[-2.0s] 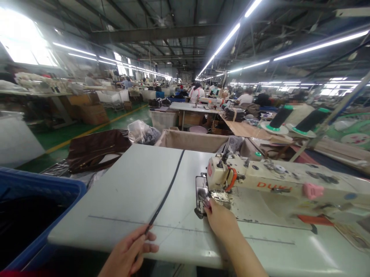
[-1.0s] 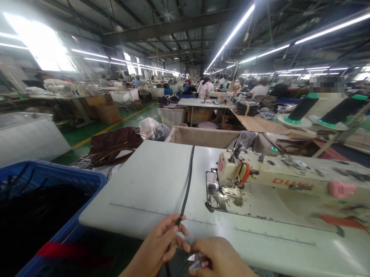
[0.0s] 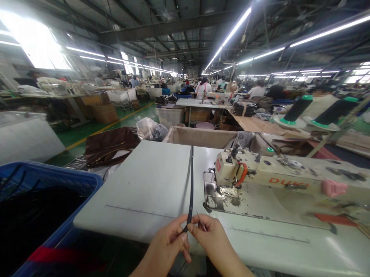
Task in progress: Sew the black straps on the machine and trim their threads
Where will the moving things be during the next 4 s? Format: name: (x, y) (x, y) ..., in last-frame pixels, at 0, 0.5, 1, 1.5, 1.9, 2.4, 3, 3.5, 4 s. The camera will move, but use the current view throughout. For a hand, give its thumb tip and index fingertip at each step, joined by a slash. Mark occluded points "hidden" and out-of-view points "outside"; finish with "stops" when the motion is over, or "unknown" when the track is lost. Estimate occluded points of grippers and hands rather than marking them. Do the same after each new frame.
pink thread snips: (201, 223) (194, 231) (204, 225) (203, 222) (204, 221) (203, 222) (201, 227) stops
left hand: (188, 232)/(189, 217) (189, 232)/(189, 229) (186, 223)/(191, 217) (187, 226)/(193, 218) (188, 226)/(192, 217) (187, 226)/(192, 218) (186, 225)/(191, 218) (186, 224)/(191, 217) (190, 229)/(190, 215)
right hand: (189, 224)/(190, 229) (202, 236)/(193, 228) (188, 226)/(186, 225) (187, 224)/(193, 229) (187, 224)/(192, 229) (188, 225)/(192, 229) (191, 228)/(191, 231) (198, 227)/(198, 228) (190, 224)/(193, 232)

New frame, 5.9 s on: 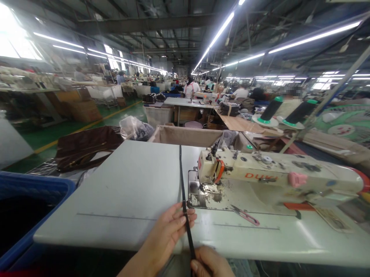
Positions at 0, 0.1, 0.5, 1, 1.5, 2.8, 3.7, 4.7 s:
black strap: (186, 217) (188, 215) (200, 203) (203, 201) (201, 201) (202, 200) (201, 198) (206, 211)
left hand: (188, 215)/(186, 204) (187, 207)/(183, 197) (178, 185)/(171, 175) (196, 214)/(199, 193) (194, 202)/(190, 181) (197, 204)/(200, 190) (194, 205)/(196, 191) (199, 207)/(205, 200)

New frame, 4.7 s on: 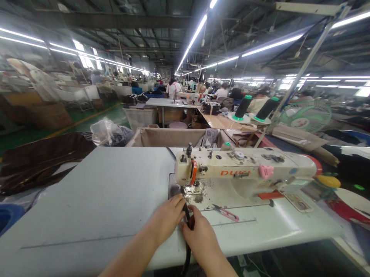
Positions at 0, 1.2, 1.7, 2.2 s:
black strap: (187, 214) (187, 216) (187, 224) (187, 222)

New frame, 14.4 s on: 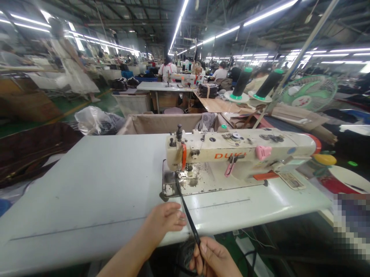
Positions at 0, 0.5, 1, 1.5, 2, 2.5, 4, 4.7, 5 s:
black strap: (189, 217) (185, 214) (183, 213) (182, 212) (181, 214) stops
pink thread snips: (230, 167) (230, 167) (229, 168) (220, 199) (206, 218) (197, 224) (191, 225) stops
left hand: (184, 210)/(182, 208) (190, 224)/(186, 205) (189, 224)/(184, 204) (189, 214)/(184, 205) (189, 229)/(182, 204) (188, 228)/(183, 223) (187, 229)/(186, 225) stops
right hand: (200, 241)/(194, 255) (219, 206)/(217, 204) (230, 165)/(228, 166) (219, 192)/(216, 198) (200, 219)/(200, 221) (197, 226)/(195, 228) (192, 226)/(190, 226) stops

